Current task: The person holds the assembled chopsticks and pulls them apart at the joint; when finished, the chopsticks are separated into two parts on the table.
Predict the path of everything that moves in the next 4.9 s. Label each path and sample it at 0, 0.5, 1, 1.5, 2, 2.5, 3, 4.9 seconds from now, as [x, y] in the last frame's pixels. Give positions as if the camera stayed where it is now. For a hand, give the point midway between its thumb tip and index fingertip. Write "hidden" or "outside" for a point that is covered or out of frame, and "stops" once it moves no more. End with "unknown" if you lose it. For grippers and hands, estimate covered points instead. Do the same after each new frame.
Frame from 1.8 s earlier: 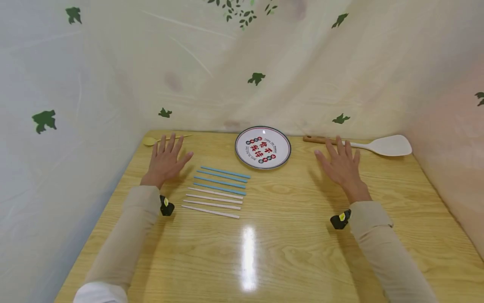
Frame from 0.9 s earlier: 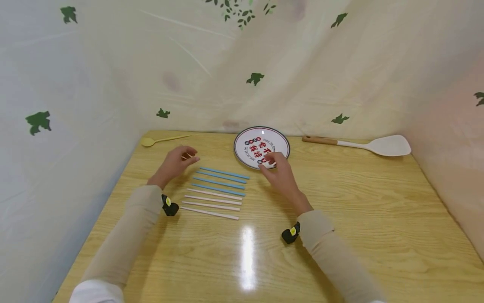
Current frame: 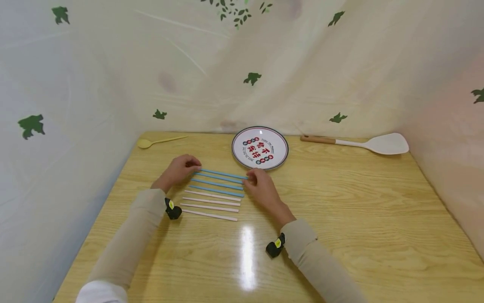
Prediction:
blue chopstick tip half: [210, 172] [210, 172] [211, 172] [216, 166] [226, 173] [237, 181] [238, 184] hidden
blue chopstick handle half: [234, 176] [234, 176] [235, 177] [241, 170] [254, 175] [263, 183] [264, 185] [339, 176]
left hand: [201, 167] [201, 168] [201, 169] [204, 162] [225, 173] [244, 183] [247, 185] unknown
right hand: [246, 177] [247, 177] [247, 178] [254, 173] [263, 175] [257, 180] [255, 186] [332, 176]

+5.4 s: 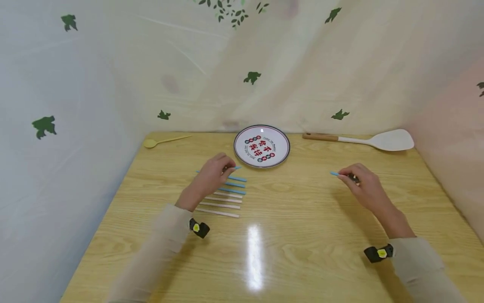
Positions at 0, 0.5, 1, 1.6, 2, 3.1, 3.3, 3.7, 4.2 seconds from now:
blue chopstick tip half: [229, 170] [286, 171] [300, 173] stops
blue chopstick handle half: [344, 176] [342, 172] [337, 172] [333, 169] [330, 169] stops
left hand: [236, 168] [293, 169] [306, 173] [307, 169] [306, 169] [293, 157] [268, 155] [213, 159] [199, 165]
right hand: [340, 176] [337, 171] [330, 172] [326, 169] [323, 169] [316, 159] [306, 160] [277, 169] [252, 176]

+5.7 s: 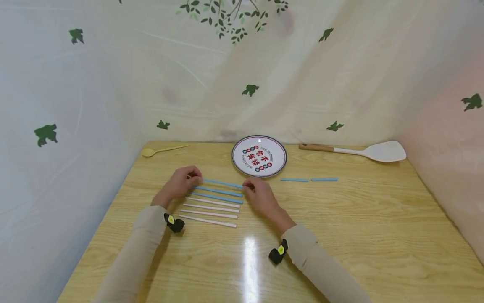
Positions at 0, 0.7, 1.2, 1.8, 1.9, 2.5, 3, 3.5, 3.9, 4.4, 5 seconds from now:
blue chopstick tip half: [212, 182] [226, 184] [233, 186] [210, 177] [209, 176] [241, 184] [279, 194] [293, 189] [296, 188] stops
blue chopstick handle half: [235, 186] [250, 185] [256, 187] [281, 181] [289, 181] [309, 182] [325, 182] [328, 185] stops
left hand: [202, 178] [231, 185] [241, 187] [221, 177] [218, 177] [250, 183] [287, 192] [299, 187] stops
right hand: [244, 187] [248, 184] [248, 187] [274, 180] [280, 180] [301, 181] [318, 180] [324, 184] stops

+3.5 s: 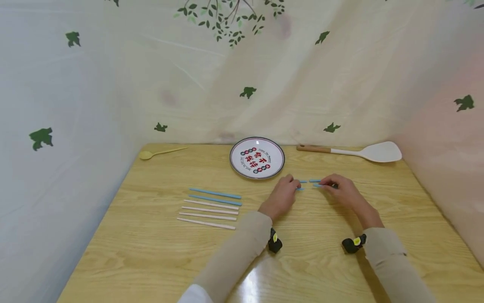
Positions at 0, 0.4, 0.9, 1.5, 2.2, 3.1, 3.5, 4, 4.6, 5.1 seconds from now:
left hand: [297, 189] [300, 189] [300, 188] [300, 188] [301, 188] [253, 170] [207, 177] [200, 184] [204, 191] [206, 187]
right hand: [322, 185] [321, 187] [320, 187] [320, 187] [319, 186] [292, 178] [263, 186] [238, 195] stops

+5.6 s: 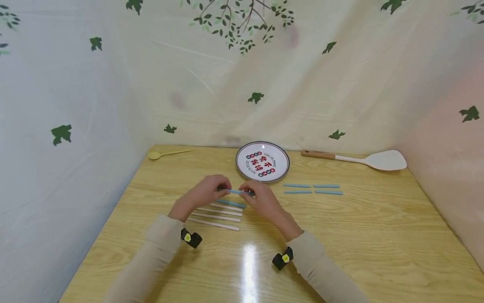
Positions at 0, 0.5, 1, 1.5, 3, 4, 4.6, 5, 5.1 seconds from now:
blue chopstick tip half: [224, 191] [228, 189] [232, 189] hidden [292, 199] [300, 197] stops
blue chopstick handle half: [245, 193] [251, 192] [255, 191] [295, 186] [334, 197] stops
right hand: [240, 193] [244, 191] [249, 191] [288, 184] [331, 196] stops

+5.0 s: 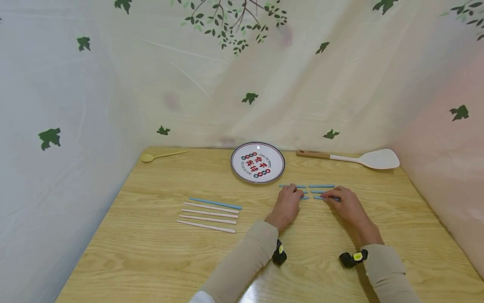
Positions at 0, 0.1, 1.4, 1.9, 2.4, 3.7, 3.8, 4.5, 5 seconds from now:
blue chopstick tip half: [203, 201] [203, 201] [203, 201] [203, 201] [203, 201] [211, 199] [212, 199] [224, 200] [227, 197]
blue chopstick handle half: [229, 206] [229, 206] [229, 206] [229, 206] [229, 206] [234, 201] [236, 201] [246, 200] [249, 198]
left hand: [301, 198] [301, 198] [247, 183] [207, 185] [201, 197] [210, 198] [212, 199] [231, 200] [233, 197]
right hand: [324, 198] [324, 198] [289, 191] [260, 195] [241, 203] [239, 202] [238, 202] [239, 201] [243, 199]

